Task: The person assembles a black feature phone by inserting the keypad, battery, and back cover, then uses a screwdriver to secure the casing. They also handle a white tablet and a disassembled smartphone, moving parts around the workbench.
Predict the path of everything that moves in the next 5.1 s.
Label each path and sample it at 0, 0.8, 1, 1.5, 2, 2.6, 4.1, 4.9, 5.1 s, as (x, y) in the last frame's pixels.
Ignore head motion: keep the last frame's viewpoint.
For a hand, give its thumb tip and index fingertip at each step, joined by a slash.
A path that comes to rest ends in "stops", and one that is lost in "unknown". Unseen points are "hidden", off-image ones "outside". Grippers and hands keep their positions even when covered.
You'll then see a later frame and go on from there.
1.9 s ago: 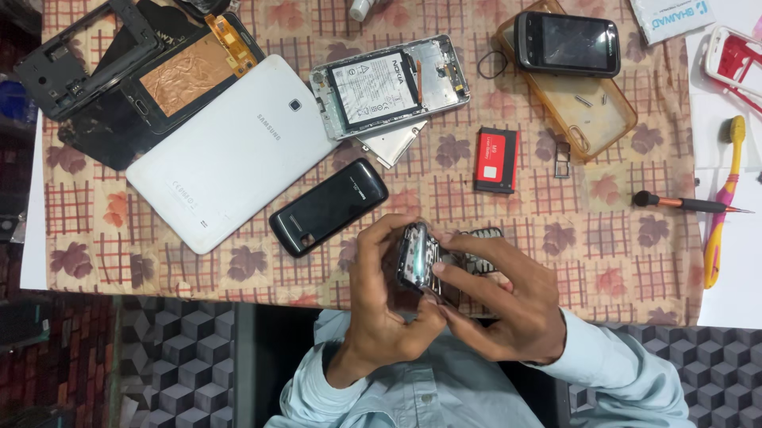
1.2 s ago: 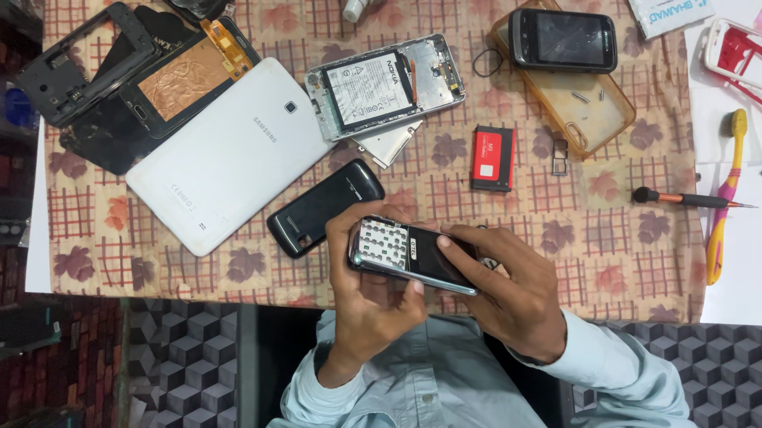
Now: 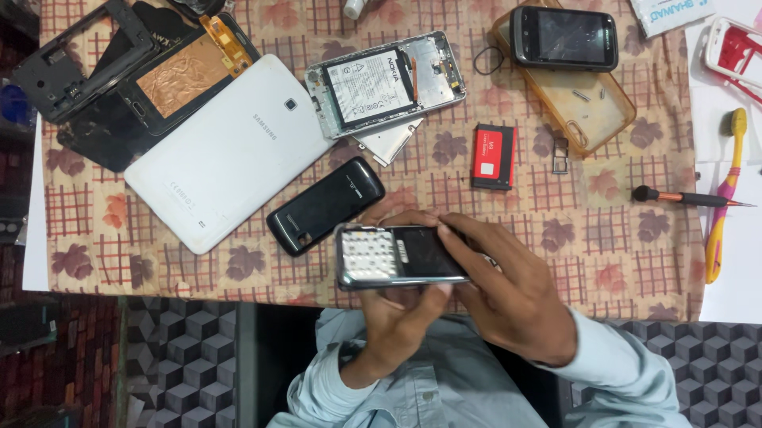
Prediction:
black feature phone body: (402, 257) (407, 254) (409, 257) (404, 232) (401, 233) (404, 231) (407, 243) (413, 244) (413, 245)
silver-edged phone front cover: (402, 256) (408, 251) (411, 255) (411, 225) (406, 229) (422, 225) (618, 213) (609, 217) (609, 217)
black phone keypad: (476, 246) (476, 246) (476, 246) (476, 246) (476, 246) (476, 246) (476, 246) (471, 253) (482, 261)
left hand: (445, 279)/(391, 202) (438, 286)/(394, 197) (436, 285)/(402, 198) (421, 266)/(435, 211) (401, 267)/(431, 208) (407, 261)/(417, 212) (408, 249)/(411, 206) (409, 282)/(401, 240) (409, 281)/(401, 239)
right hand: (456, 281)/(443, 228) (474, 275)/(465, 251) (468, 292)/(469, 263) (467, 269)/(461, 246) (436, 292)/(440, 262) (473, 273)/(456, 263) (656, 225)/(669, 200) (490, 289)/(479, 251) (506, 258)/(502, 245)

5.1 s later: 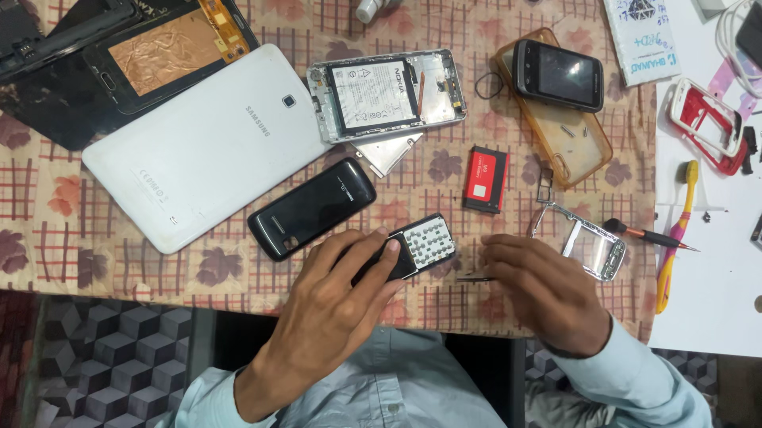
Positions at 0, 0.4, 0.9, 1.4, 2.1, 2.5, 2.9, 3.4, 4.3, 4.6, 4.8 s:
black phone keypad: (477, 278) (438, 253) (410, 237) (414, 236) (409, 236) (405, 231) (406, 232) (412, 236) (407, 239) (406, 242) (406, 246)
left hand: (395, 291)/(391, 247) (396, 291)/(391, 250) (394, 287)/(386, 243) (394, 286)/(389, 244) (393, 294)/(407, 247) (399, 280)/(403, 245) (390, 279)/(399, 257) (394, 279)/(396, 265) (369, 299)/(363, 263) (367, 297)/(362, 264) (385, 292)/(374, 275)
right hand: (493, 274)/(493, 262) (435, 240)/(436, 225) (428, 274)/(405, 228) (421, 275)/(407, 230) (433, 258)/(415, 239) (439, 271)/(422, 258) (442, 273)/(425, 262) (442, 256)/(445, 240) (433, 259)/(439, 251) (432, 259)/(453, 258) (431, 260)/(453, 259)

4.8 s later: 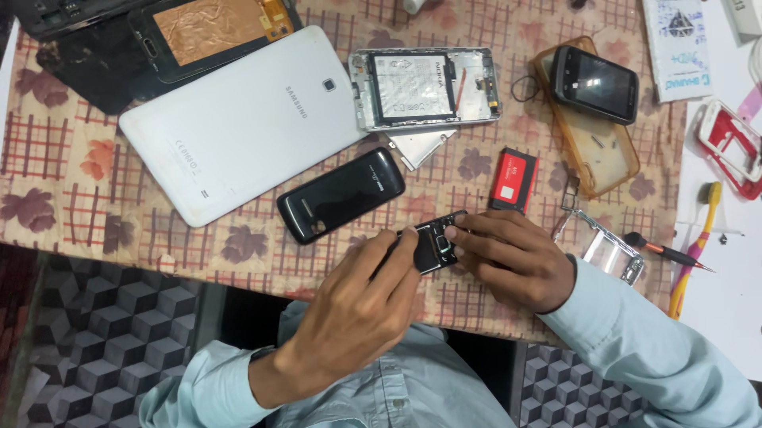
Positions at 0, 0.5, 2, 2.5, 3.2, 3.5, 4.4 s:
silver-edged phone front cover: (598, 247) (598, 247) (523, 269) (443, 260) (430, 249) stops
black phone keypad: (450, 239) (452, 238) (459, 238) (468, 243) (463, 239) stops
left hand: (411, 285)/(402, 267) (427, 272)/(433, 247) (473, 384)/(449, 248) (416, 308)/(414, 235) (391, 297)/(382, 236) (391, 290)/(385, 235) (389, 296)/(376, 245)
right hand: (460, 257)/(483, 258) (460, 259)/(486, 265) (565, 291)/(562, 208) (475, 290)/(482, 235) (460, 277)/(447, 213) (457, 274)/(444, 214) (460, 274)/(443, 225)

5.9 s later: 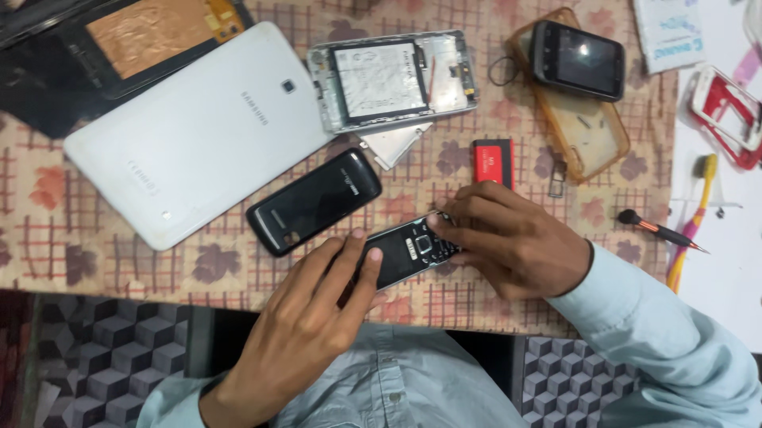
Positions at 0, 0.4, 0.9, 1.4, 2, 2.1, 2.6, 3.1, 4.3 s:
black feature phone body: (407, 251) (399, 235) (390, 234) (384, 235) (406, 252) (411, 256) (438, 271) (429, 285) (410, 297)
silver-edged phone front cover: (407, 250) (400, 234) (390, 234) (384, 235) (406, 250) (411, 255) (438, 268) (429, 285) (410, 296)
black phone keypad: (438, 239) (430, 220) hidden hidden (439, 241) (443, 247) (475, 257) (444, 242) (370, 271)
left hand: (351, 295)/(369, 253) (377, 263)/(364, 234) (385, 255)/(357, 232) (382, 254)/(359, 230) (369, 276)/(373, 251) (380, 278)/(383, 253) (386, 296)/(388, 257) (400, 315)/(403, 303) (421, 309)/(426, 289)
right hand: (459, 265)/(433, 219) (448, 235)/(427, 196) (401, 247)/(405, 220) (389, 245)/(402, 224) (442, 270)/(454, 234) (448, 278)/(458, 244) (484, 269)/(496, 244) (420, 313)/(420, 281) (468, 315)/(465, 309)

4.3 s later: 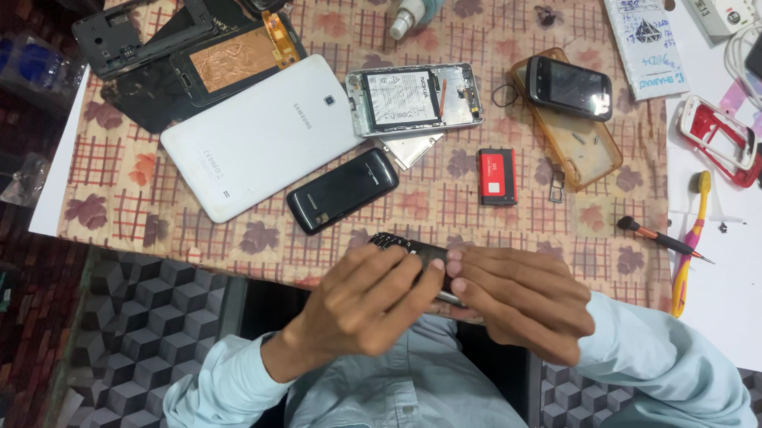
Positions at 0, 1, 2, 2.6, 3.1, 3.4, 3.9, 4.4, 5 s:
black feature phone body: (423, 266) (434, 278) (449, 293) (439, 264) (445, 277) (441, 267) (459, 270) (438, 252) (446, 256)
silver-edged phone front cover: (423, 265) (434, 276) (449, 292) (439, 261) (445, 275) (441, 266) (459, 273) hidden hidden
black phone keypad: (392, 245) (413, 289) (434, 323) (441, 292) (467, 282) (467, 266) hidden hidden hidden
left hand: (433, 282)/(436, 263) (425, 316)/(420, 265) (416, 321)/(423, 311) (425, 306)/(433, 292) (444, 297)/(445, 253) (438, 279)/(436, 248) (419, 269)/(420, 240) (396, 237)/(398, 226) (427, 285)/(418, 226)
right hand: (469, 279)/(464, 268) (461, 283)/(467, 262) (460, 307)/(461, 296) (447, 313)/(448, 297) (489, 293)/(492, 275) (487, 274)/(493, 257) (477, 278)/(483, 256) (452, 265)/(463, 221) (455, 288)/(460, 231)

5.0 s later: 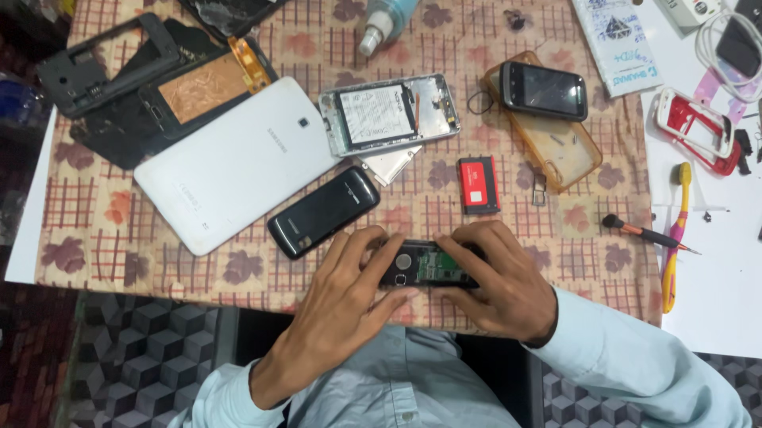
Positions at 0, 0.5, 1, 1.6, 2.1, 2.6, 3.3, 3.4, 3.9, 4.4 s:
red phone battery: (479, 185) (479, 185) (479, 185) (479, 185) (479, 185) (479, 185) (476, 181) (476, 181) (493, 187) (508, 219)
left hand: (411, 295)/(400, 235) (400, 298)/(408, 240) (418, 291)/(417, 259) (402, 276)/(404, 253) (403, 310)/(411, 277) (400, 312)/(398, 250) (400, 307)/(411, 270) (403, 303)/(404, 256) (406, 304)/(404, 256) (413, 316)/(409, 255)
right hand: (441, 294)/(442, 237) (444, 303)/(443, 244) (459, 271)/(463, 250) (485, 282)/(483, 247) (478, 305)/(473, 277) (477, 312)/(479, 279) (474, 219)/(462, 166) (473, 219)/(463, 167) (480, 220)/(479, 156) (510, 230)/(522, 199)

